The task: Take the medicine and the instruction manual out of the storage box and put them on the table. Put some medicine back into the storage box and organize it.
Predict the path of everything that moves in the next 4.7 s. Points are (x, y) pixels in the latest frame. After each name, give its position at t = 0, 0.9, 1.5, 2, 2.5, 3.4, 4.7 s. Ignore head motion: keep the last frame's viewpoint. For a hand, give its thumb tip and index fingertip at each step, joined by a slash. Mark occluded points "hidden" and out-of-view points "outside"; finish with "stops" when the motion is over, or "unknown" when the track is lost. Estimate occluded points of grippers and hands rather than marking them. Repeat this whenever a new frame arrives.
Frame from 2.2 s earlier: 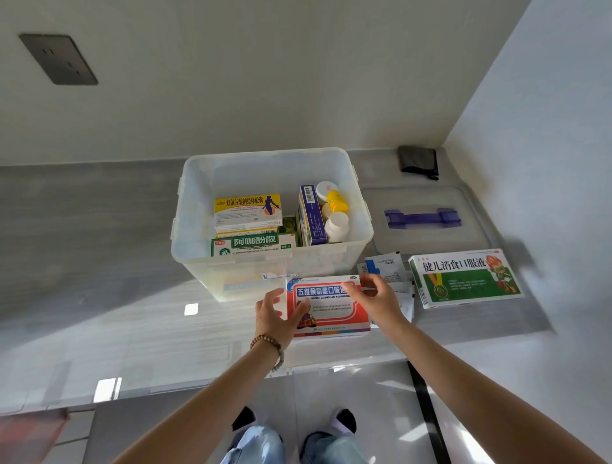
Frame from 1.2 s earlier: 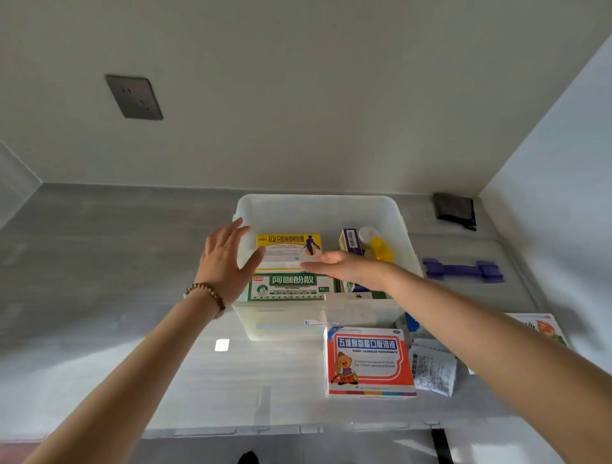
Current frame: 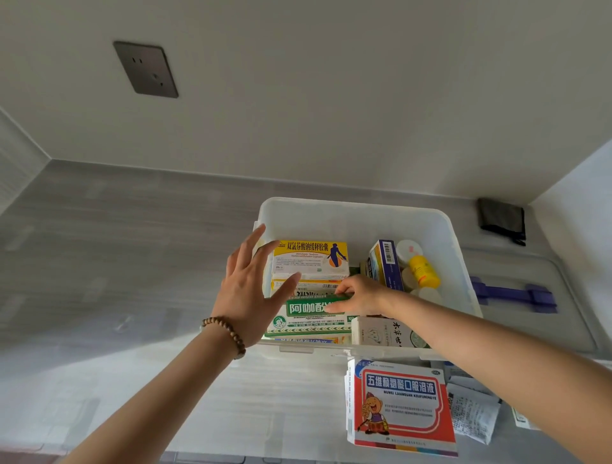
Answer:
red and white medicine box: (402, 407) (402, 407) (402, 407) (402, 407) (402, 407) (402, 407) (394, 393)
long green and white medicine box: (308, 315) (333, 263) (130, 196) (71, 260) (107, 284) (113, 286) (113, 286)
left hand: (299, 273)/(281, 239) (290, 263)/(272, 222) (39, 179)/(59, 166) (31, 259)/(30, 254) (70, 283)/(79, 281) (59, 211)/(66, 205) (379, 426)/(342, 371)
right hand: (324, 308)/(332, 300) (350, 248)/(352, 239) (177, 188)/(202, 169) (116, 266)/(133, 262) (144, 282)/(154, 280) (141, 209)/(159, 203) (429, 414)/(422, 389)

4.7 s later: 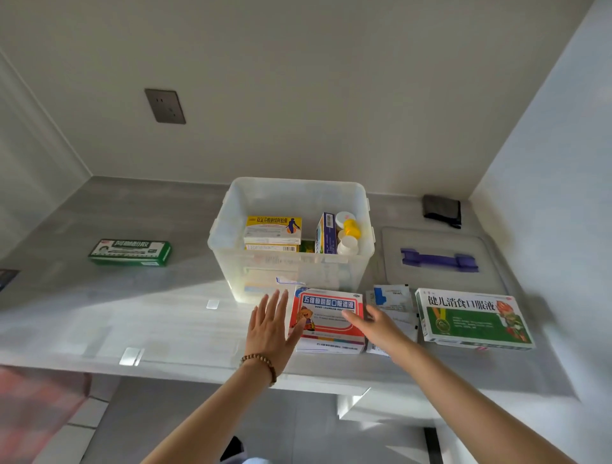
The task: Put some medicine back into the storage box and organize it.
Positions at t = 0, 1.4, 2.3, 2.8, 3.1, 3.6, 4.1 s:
red and white medicine box: (328, 315) (282, 204) (268, 268) (267, 251) stops
white, blue and green tablet box: (328, 346) (328, 346) (328, 346) (328, 346) (328, 346) (328, 346) (341, 325)
left hand: (303, 317)/(283, 287) (224, 185)/(226, 177) (234, 211)/(235, 205) (236, 210)/(227, 204) (269, 223)/(264, 207) (305, 308)/(297, 295) (324, 325)/(319, 316)
right hand: (341, 311)/(347, 309) (300, 184)/(305, 185) (280, 255)/(283, 263) (282, 226)/(286, 230) (314, 237)/(314, 217) (354, 319)/(361, 301) (359, 325)/(361, 322)

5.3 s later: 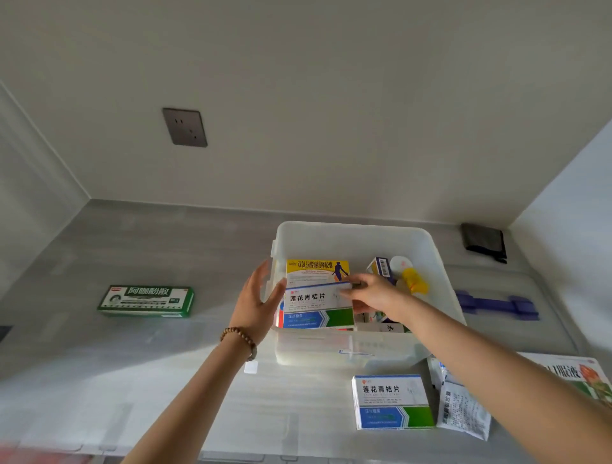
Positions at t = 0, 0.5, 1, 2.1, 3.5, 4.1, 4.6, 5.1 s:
white, blue and green tablet box: (318, 306) (310, 316) (319, 315) (319, 315) (319, 315) hidden hidden hidden
white, blue and green tablet box: (392, 402) (392, 402) (392, 402) (391, 401) (326, 296) (314, 314) stops
left hand: (285, 280)/(271, 260) (285, 280)/(274, 265) (318, 291)/(307, 266) (370, 414)/(359, 396) (281, 274)/(263, 254) (283, 275)/(283, 267) (293, 272)/(276, 247) (527, 302)/(495, 267)
right hand: (338, 294)/(339, 283) (328, 314)/(333, 309) (365, 301)/(360, 283) (414, 411)/(415, 378) (345, 294)/(346, 274) (308, 307)/(304, 295) (331, 284)/(331, 271) (572, 327)/(561, 301)

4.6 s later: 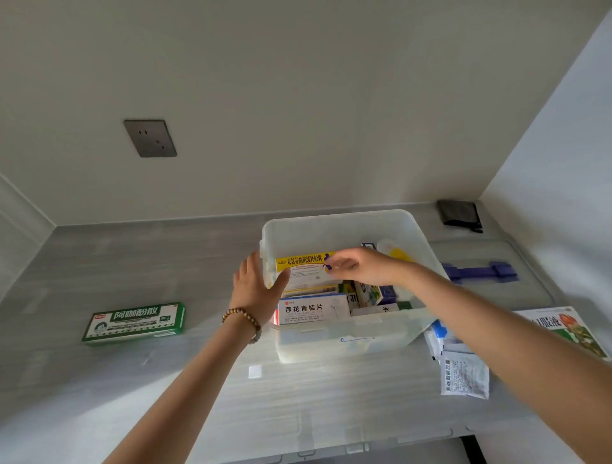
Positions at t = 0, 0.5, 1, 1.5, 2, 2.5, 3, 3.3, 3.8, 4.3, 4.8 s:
wide green and white medicine box with cartoon: (555, 332) (555, 332) (544, 339) (559, 302) (427, 232) (346, 246) (322, 266) (320, 271) (332, 274) stops
left hand: (286, 269)/(265, 247) (510, 263)/(477, 235) (503, 330)/(474, 323) (516, 295)/(486, 285) (374, 221)/(362, 219) (283, 250)/(262, 230) (285, 253)/(263, 232) (287, 254)/(264, 233) (348, 246)/(317, 213) (541, 293)/(507, 256) (531, 340)/(510, 339)
right hand: (325, 276)/(323, 263) (551, 281)/(538, 259) (574, 332)/(562, 330) (589, 299)/(580, 295) (473, 231)/(474, 223) (382, 239)/(380, 236) (352, 252)/(357, 253) (350, 257)/(356, 252) (398, 249)/(390, 218) (571, 306)/(564, 278) (548, 335)/(544, 343)

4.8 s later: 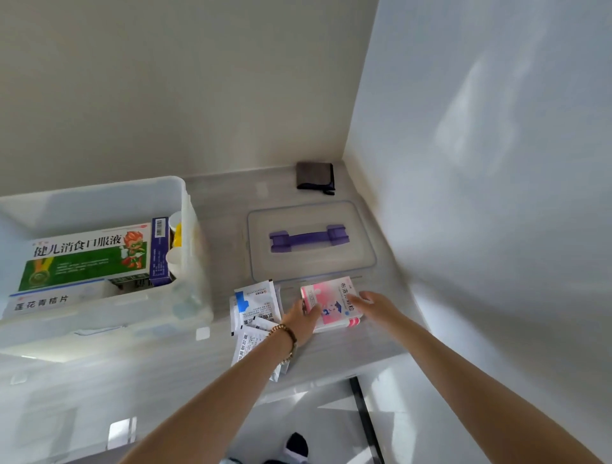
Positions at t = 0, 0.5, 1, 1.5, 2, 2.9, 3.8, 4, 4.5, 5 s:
pink and white medicine box: (331, 303) (340, 272) (204, 176) (65, 228) (55, 247) (41, 246) stops
bunch of white medicine sachets: (258, 328) (258, 328) (258, 328) (258, 328) (258, 328) (258, 328) (265, 339) (264, 340) (257, 313) (258, 314)
left hand: (321, 304)/(315, 304) (321, 277)/(320, 270) (152, 178)/(156, 167) outside outside (152, 246)/(139, 208) (251, 349)/(239, 336) (248, 351)/(239, 340) (241, 315)/(233, 310) (243, 313)/(227, 312)
right hand: (348, 296)/(353, 303) (356, 273)/(357, 270) (199, 174)/(223, 168) (44, 224)/(60, 228) (39, 243)/(63, 243) (233, 230)/(238, 213) (269, 353)/(288, 333) (274, 348)/(283, 345) (265, 297)/(273, 297) (259, 302)/(278, 300)

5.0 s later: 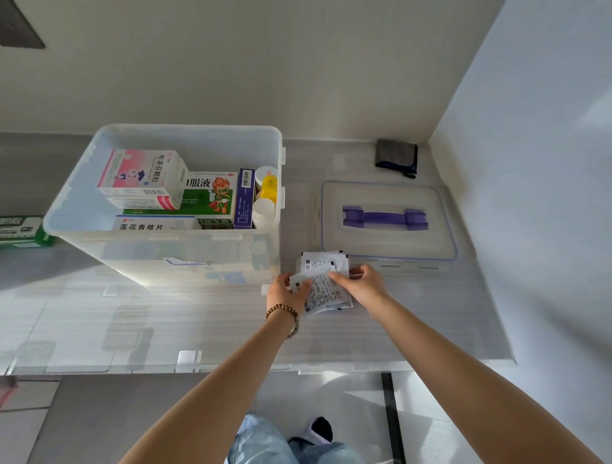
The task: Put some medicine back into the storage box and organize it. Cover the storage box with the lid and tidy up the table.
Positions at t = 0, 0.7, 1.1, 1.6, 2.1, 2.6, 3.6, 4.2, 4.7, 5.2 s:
bunch of white medicine sachets: (322, 283) (334, 288) (334, 305) (333, 298) (357, 210) (226, 138) (206, 170) (200, 170) stops
left hand: (310, 279)/(292, 275) (333, 302)/(318, 272) (331, 317)/(320, 275) (333, 314)/(319, 282) (359, 208)/(339, 218) (209, 108)/(204, 162) (203, 187)/(209, 151) (203, 183)/(209, 144) (269, 139)/(263, 103) (367, 218)/(330, 198)
right hand: (328, 272)/(345, 274) (342, 299)/(345, 273) (344, 316)/(353, 285) (340, 312)/(348, 285) (377, 189)/(372, 205) (222, 134)/(221, 134) (210, 159)/(235, 161) (227, 148)/(248, 141) (326, 150)/(340, 120) (428, 223)/(447, 209)

